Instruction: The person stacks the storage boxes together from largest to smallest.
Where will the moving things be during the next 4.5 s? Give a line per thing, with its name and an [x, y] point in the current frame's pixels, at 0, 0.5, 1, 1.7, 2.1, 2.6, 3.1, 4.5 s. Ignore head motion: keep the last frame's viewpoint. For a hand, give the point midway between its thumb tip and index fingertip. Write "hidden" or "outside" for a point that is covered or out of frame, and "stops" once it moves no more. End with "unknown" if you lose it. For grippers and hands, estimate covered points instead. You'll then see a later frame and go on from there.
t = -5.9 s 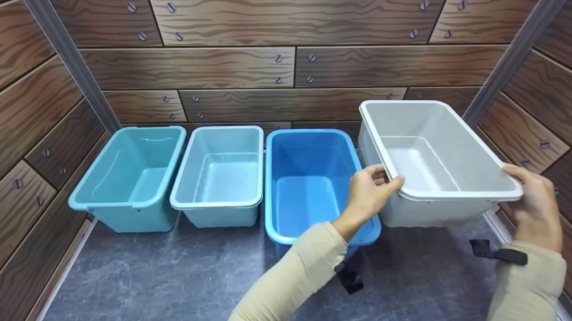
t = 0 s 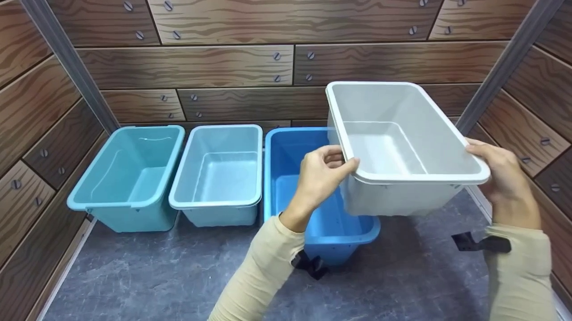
white plastic storage box: [400, 147] [399, 149] [398, 149] [392, 149] [388, 149] [384, 149] [379, 150] [367, 150]
left hand: [360, 161] [358, 162] [354, 158] [343, 152] [339, 153] [332, 152] [328, 153] [315, 154]

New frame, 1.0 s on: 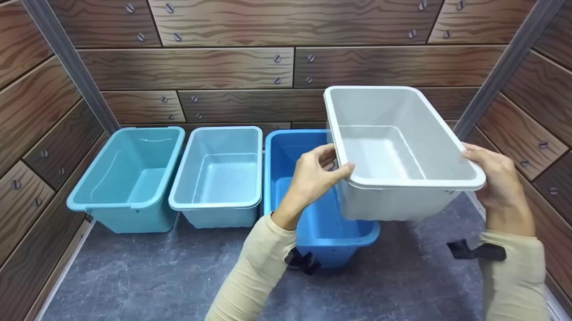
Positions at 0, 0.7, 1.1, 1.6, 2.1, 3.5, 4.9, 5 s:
white plastic storage box: [398, 152] [392, 151] [387, 151] [383, 151] [378, 153] [366, 152] [351, 152] [349, 152]
left hand: [354, 161] [343, 154] [338, 155] [332, 154] [327, 155] [315, 156] [301, 155] [299, 154]

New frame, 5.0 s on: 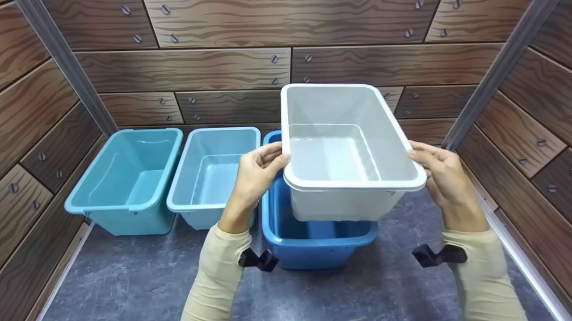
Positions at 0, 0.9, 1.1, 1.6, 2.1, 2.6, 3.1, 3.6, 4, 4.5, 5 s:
white plastic storage box: [347, 152] [337, 154] [335, 155] [334, 156] [330, 158] [327, 161] [325, 164] [325, 165] [323, 165] [322, 168] [320, 170]
left hand: [297, 155] [288, 158] [286, 158] [285, 160] [283, 163] [281, 166] [279, 169] [279, 171] [277, 173] stops
right hand: [410, 154] [400, 155] [397, 156] [396, 157] [391, 160] [386, 163] [383, 166] [382, 169] [378, 169] [378, 172] [378, 175]

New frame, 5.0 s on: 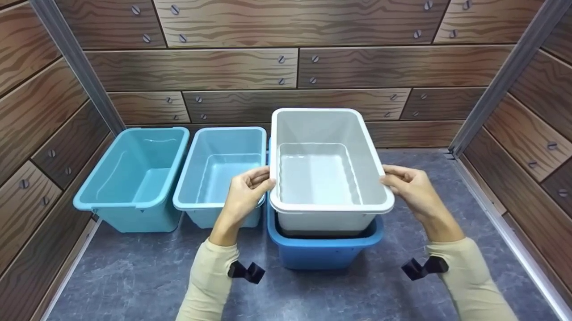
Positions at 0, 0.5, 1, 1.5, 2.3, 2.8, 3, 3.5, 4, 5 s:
white plastic storage box: [326, 171] [325, 172] [325, 174] [323, 177] [322, 179] [322, 179] [322, 180] [321, 181] stops
left hand: [283, 177] [282, 179] [282, 182] [282, 185] [282, 188] [283, 189] [283, 190] stops
right hand: [384, 177] [383, 179] [382, 180] [380, 183] [378, 186] [378, 186] [378, 186] [377, 188] stops

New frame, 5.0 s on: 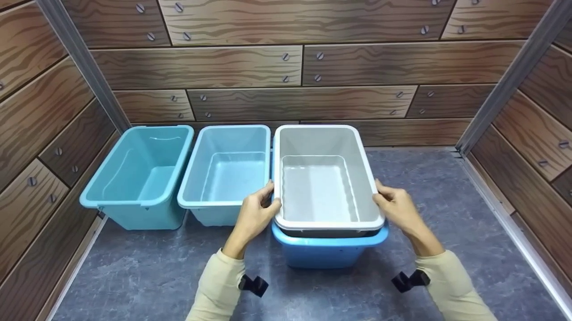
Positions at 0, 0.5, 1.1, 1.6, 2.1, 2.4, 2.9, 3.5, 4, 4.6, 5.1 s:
white plastic storage box: [324, 184] [325, 184] [325, 185] [325, 187] [325, 187] [325, 187] [326, 187] [328, 179] [325, 172] [325, 172] [323, 178]
dark blue plastic storage box: [326, 247] [326, 247] [326, 247] [326, 247] [326, 247] [326, 247] [326, 247] [331, 237] [328, 227] [326, 226] [325, 235]
left hand: [286, 193] [286, 194] [286, 195] [286, 196] [286, 197] [285, 196] [287, 195] [290, 188] [289, 180] [288, 180] [285, 187]
right hand: [380, 191] [380, 192] [380, 193] [379, 194] [380, 193] [380, 193] [381, 193] [383, 186] [380, 179] [380, 182] [379, 187]

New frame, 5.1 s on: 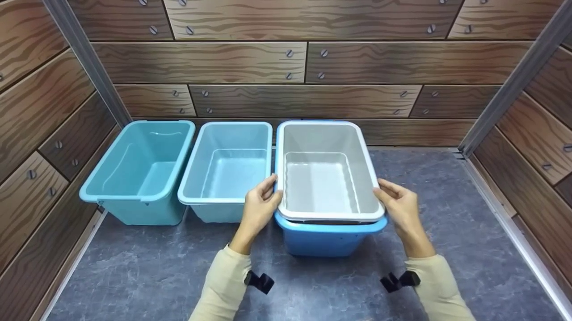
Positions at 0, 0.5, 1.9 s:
left hand: [287, 185] [283, 189] [241, 197]
right hand: [381, 187] [386, 188] [360, 195]

